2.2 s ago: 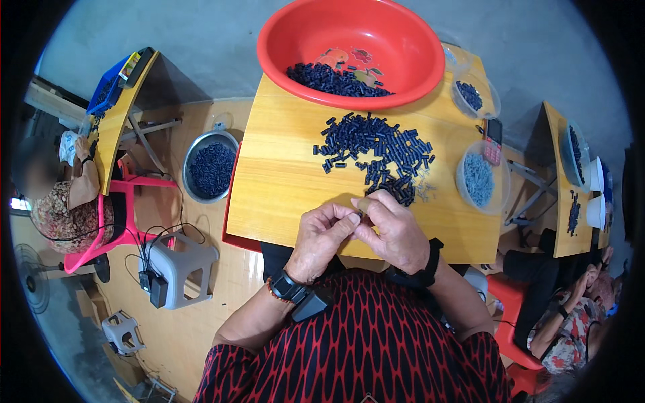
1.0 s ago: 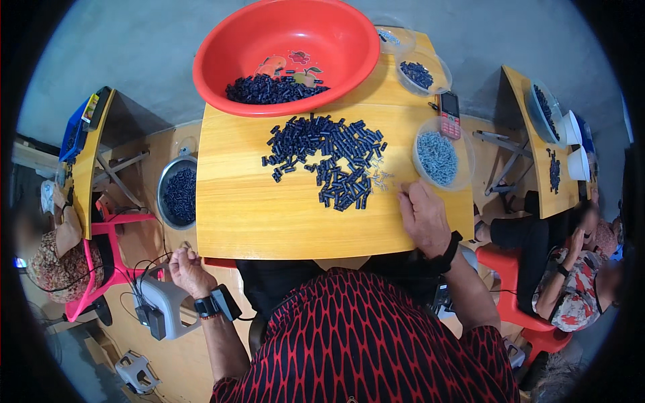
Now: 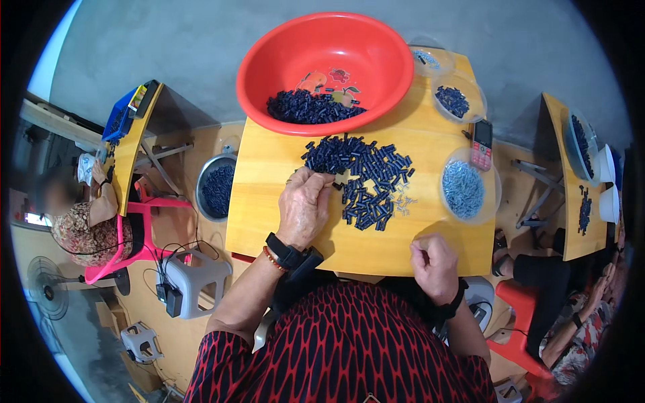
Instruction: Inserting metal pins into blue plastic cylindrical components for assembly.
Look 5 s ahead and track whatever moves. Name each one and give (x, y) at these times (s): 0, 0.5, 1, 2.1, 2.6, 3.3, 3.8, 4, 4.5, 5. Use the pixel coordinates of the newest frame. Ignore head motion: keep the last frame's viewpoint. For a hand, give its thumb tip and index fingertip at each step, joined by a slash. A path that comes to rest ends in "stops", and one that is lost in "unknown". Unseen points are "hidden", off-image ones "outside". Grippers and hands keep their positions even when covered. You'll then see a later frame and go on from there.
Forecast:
dark blue plastic cylinder: (336, 185) (335, 188) (346, 222) (345, 229) (325, 215) (323, 214) (321, 213) (329, 220) (344, 225) (345, 225)
dark blue plastic cylinder: hidden hidden hidden hidden hidden (339, 186) (351, 179) (362, 205) (348, 221) (345, 222)
left hand: (325, 190)/(330, 181) (326, 192)/(330, 186) (345, 226)/(342, 221) (340, 233)/(337, 229) (327, 220)/(325, 216) unknown
right hand: (416, 249)/(420, 248) (415, 250)/(419, 248) (379, 237)/(380, 231) (353, 234)/(353, 228) (356, 201)/(355, 198) (348, 190)/(352, 187) (355, 185)/(357, 181) (368, 206)/(369, 201) (356, 224)/(354, 219) (355, 222)/(350, 218)

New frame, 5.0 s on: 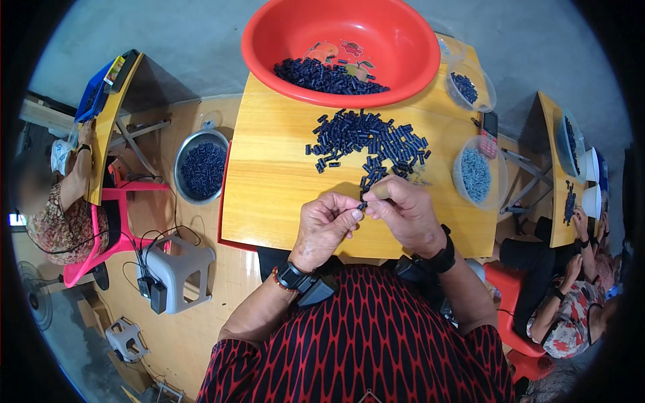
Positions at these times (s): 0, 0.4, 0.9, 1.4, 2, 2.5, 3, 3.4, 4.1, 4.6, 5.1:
dark blue plastic cylinder: (361, 207) (359, 209) hidden hidden hidden hidden (222, 202) hidden hidden hidden hidden
left hand: (358, 211)/(358, 207) (357, 211)/(358, 209) (357, 212)/(355, 209) (352, 211)/(353, 206) (356, 214)/(360, 215) (353, 214)/(354, 216) (223, 211)/(223, 208) (203, 234)/(207, 238) (216, 229)/(210, 228) (342, 203)/(343, 198) (356, 199)/(355, 190)
right hand: (375, 203)/(372, 200) (374, 204)/(370, 202) (368, 209)/(361, 207) (355, 224)/(370, 211) (357, 226)/(368, 215) (354, 227)/(364, 218) (423, 203)/(427, 202) (410, 204)/(418, 200) (422, 202)/(427, 200) (416, 221)/(414, 216) (415, 223)/(416, 220)

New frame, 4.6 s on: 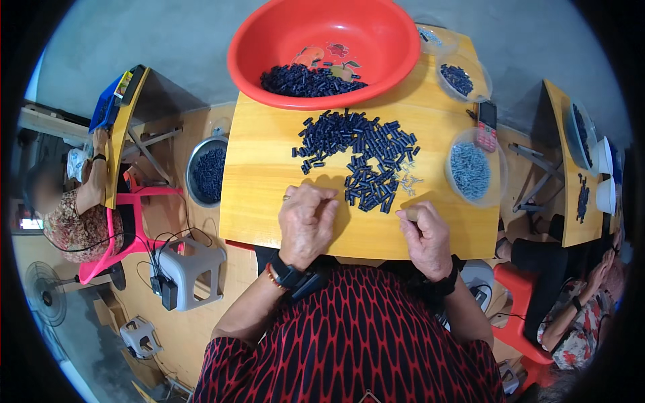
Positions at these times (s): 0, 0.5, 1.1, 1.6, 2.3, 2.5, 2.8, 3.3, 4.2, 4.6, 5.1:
dark blue plastic cylinder: hidden hidden hidden (338, 198) (352, 214) (352, 216) (358, 217) (355, 218) hidden hidden (306, 199)
small metal pin: hidden hidden hidden (389, 214) (367, 214) (366, 214) (364, 214) hidden hidden hidden hidden
left hand: (329, 202)/(329, 198) (345, 199)/(343, 190) (336, 201)/(339, 196) (335, 202)/(336, 196) (346, 215)/(349, 212) (347, 215)/(350, 213) (353, 217)/(355, 213) (349, 217)/(348, 214) (343, 213)/(342, 212) (334, 211)/(335, 207) (305, 203)/(304, 196)
right hand: (407, 221)/(404, 215) (406, 222)/(406, 219) (405, 220)/(406, 216) (395, 218)/(395, 209) (380, 220)/(378, 211) (381, 220)/(377, 210) (379, 216)/(375, 209) (364, 216)/(363, 212) (353, 219)/(354, 218) (347, 212)/(348, 207) (334, 158)/(334, 160)

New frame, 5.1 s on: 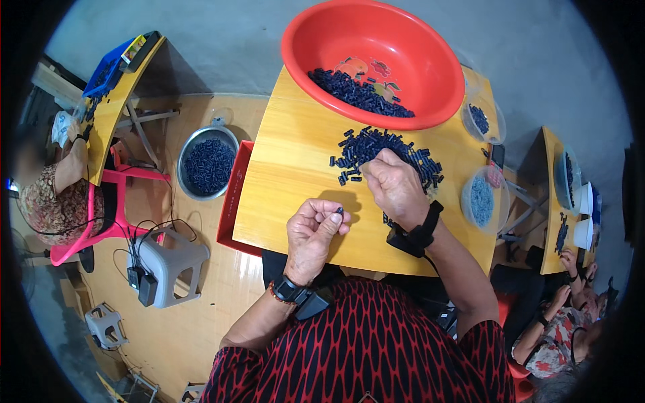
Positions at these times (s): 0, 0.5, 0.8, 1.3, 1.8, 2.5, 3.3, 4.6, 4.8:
dark blue plastic cylinder: (340, 211) (340, 207) (323, 200) (348, 194) (363, 218) (363, 220) (371, 222) hidden hidden
dark blue plastic cylinder: hidden (365, 180) (370, 206) (381, 211) (368, 211) hidden hidden hidden hidden
left hand: (339, 214)/(337, 207) (339, 211)/(338, 205) (326, 205)/(323, 199) (347, 197)/(346, 191) (361, 222)/(362, 214) (362, 222)/(364, 218) (362, 221)/(367, 222) (188, 221)/(189, 222) (204, 224)/(205, 226)
right hand: (371, 174)/(370, 176) (374, 179)/(377, 180) (376, 212)/(374, 204) (389, 213)/(385, 206) (375, 210)/(370, 202) (372, 219)/(372, 216) (366, 237)/(368, 214) (440, 221)/(444, 217) (437, 218)/(442, 215)

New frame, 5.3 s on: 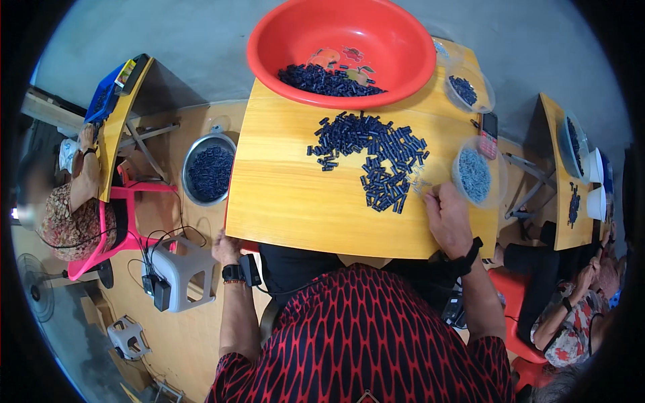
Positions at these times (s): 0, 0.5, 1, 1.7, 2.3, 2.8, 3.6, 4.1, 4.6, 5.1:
dark blue plastic cylinder: (328, 168) (328, 168) (328, 171) (338, 199) (354, 201) (357, 205) (353, 204) (358, 209) (357, 217) (351, 208)
small metal pin: hidden hidden hidden (419, 219) (361, 205) (363, 205) (364, 208) hidden hidden hidden
left hand: (222, 227)/(221, 228) (308, 180)/(309, 173) (319, 177)/(319, 171) (337, 201)/(337, 192) (340, 202)/(345, 199) (350, 207)/(350, 199) (354, 205)/(357, 197) (356, 214)/(352, 208) (355, 220)/(351, 218) (346, 210)/(341, 210)
right hand: (428, 198)/(433, 196) (432, 219)/(433, 212) (430, 220)/(431, 212) (429, 214)/(429, 205) (370, 205)/(364, 198) (371, 206)/(366, 200) (370, 212)/(369, 205) (366, 208)/(362, 202) (365, 212)/(363, 210) (360, 209)/(357, 206)

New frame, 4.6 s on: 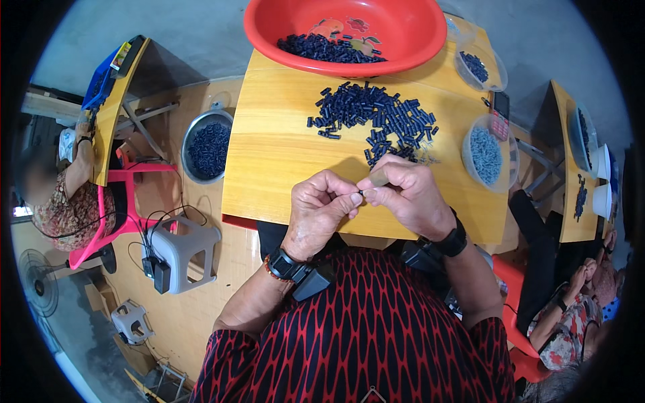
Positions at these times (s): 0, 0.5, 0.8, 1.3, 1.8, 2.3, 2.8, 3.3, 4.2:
dark blue plastic cylinder: (360, 193) (354, 184) (339, 177) (316, 166) (318, 166) (319, 169) (322, 169) (320, 170) (317, 168)
left hand: (358, 197)/(353, 195) (349, 186)/(343, 186) (343, 185)/(336, 186) (316, 169)/(315, 158) (318, 170)/(317, 159) (319, 172)/(318, 160) (321, 174)/(320, 167) (319, 173)/(318, 169) (315, 172)/(313, 169)
right hand: (369, 189)/(366, 186) (363, 186)/(360, 182) (355, 192)/(352, 188) (358, 134)/(348, 129) (363, 131)/(357, 124) (377, 130)/(373, 124) (375, 139)/(374, 139) (404, 121)/(402, 120) (502, 70)/(498, 63)

